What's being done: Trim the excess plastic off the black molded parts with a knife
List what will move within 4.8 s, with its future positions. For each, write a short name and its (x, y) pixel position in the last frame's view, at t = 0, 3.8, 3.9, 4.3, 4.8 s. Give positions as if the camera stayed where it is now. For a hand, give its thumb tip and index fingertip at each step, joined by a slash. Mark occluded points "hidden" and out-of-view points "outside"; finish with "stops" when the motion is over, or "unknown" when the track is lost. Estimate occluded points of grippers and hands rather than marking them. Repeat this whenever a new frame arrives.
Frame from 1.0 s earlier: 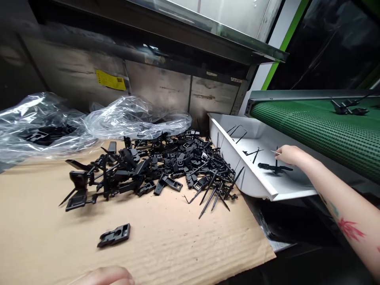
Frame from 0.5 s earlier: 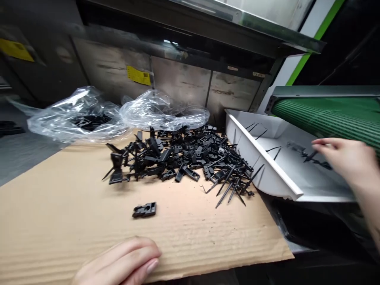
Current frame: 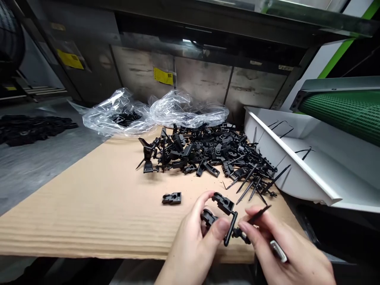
small trimming knife: (278, 251) (231, 222) (232, 221) (236, 219) (229, 235)
black plastic runner sprue: (235, 228) (271, 195) stops
black molded clip: (223, 203) (220, 232) (220, 231) (213, 230) (216, 230)
left hand: (218, 210)/(214, 193) (215, 237)/(221, 238) (215, 237)/(221, 238) (205, 229)/(217, 224) (206, 223)/(213, 240)
right hand: (250, 227)/(248, 214) (240, 229)/(233, 233) (239, 229)/(233, 232) (246, 235)/(233, 214) (254, 248)/(234, 229)

